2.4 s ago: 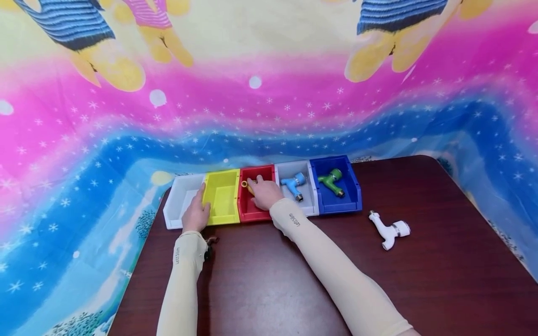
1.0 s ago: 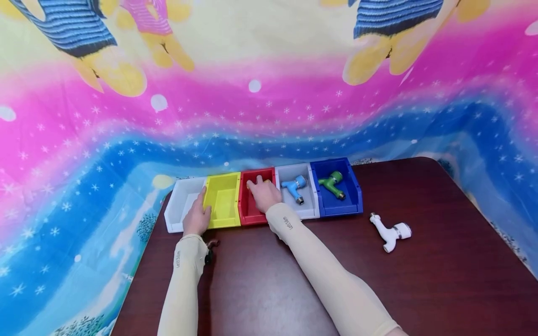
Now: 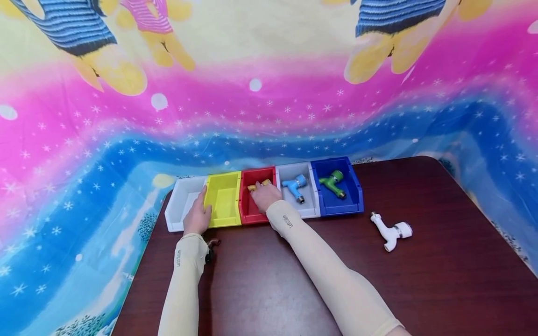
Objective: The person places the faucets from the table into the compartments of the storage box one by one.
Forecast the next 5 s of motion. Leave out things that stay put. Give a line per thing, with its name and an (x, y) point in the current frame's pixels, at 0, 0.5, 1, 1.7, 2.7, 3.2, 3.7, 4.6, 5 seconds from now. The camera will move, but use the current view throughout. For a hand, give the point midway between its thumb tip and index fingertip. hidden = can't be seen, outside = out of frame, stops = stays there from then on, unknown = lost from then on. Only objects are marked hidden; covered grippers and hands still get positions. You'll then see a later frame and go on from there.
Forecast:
white faucet: (390, 232) (390, 232) (390, 232) (390, 232) (390, 232) (390, 232) (390, 232) (381, 223) (379, 200)
right hand: (260, 201) (257, 197) (257, 198) (257, 199) (251, 196) (273, 199) (362, 221) (381, 219) (378, 201)

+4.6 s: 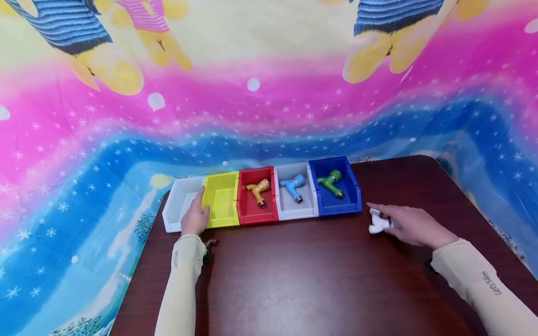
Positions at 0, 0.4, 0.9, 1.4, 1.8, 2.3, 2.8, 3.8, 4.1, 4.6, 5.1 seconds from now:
white faucet: (380, 223) (377, 200) (380, 186) (376, 185) (376, 176) (373, 172) (337, 170) (239, 176) (222, 182) (217, 188) (218, 190)
right hand: (380, 218) (376, 201) (382, 187) (380, 183) (391, 163) (387, 163) (351, 163) (234, 182) (216, 195) (213, 202) (216, 205)

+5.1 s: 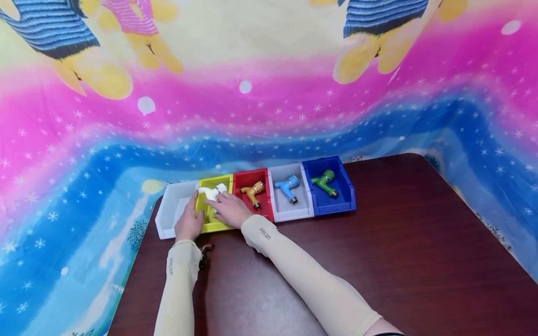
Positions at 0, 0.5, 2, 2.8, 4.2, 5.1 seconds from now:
right hand: (210, 209) (212, 206) (223, 209) (223, 211) (217, 213) (308, 157)

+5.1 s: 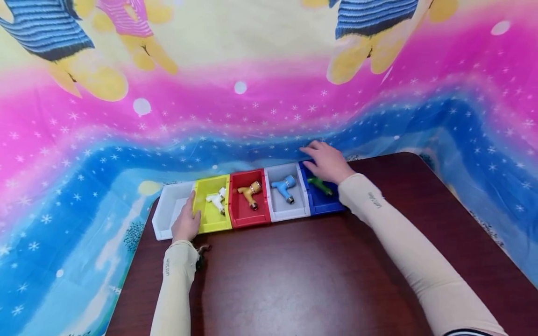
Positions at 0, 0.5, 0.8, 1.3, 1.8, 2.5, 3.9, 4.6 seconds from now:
dark brown faucet: (202, 251) (202, 251) (202, 251) (202, 251) (195, 254) (195, 253) (183, 218) (169, 207)
left hand: (197, 200) (196, 200) (198, 200) (199, 214) (202, 248) (198, 252) (194, 223) (174, 209)
right hand: (303, 157) (338, 161) stops

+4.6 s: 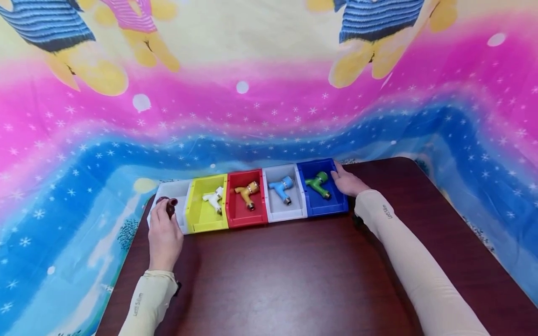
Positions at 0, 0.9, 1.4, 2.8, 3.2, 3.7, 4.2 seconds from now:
left hand: (171, 207) (160, 200) (167, 200) (180, 203) stops

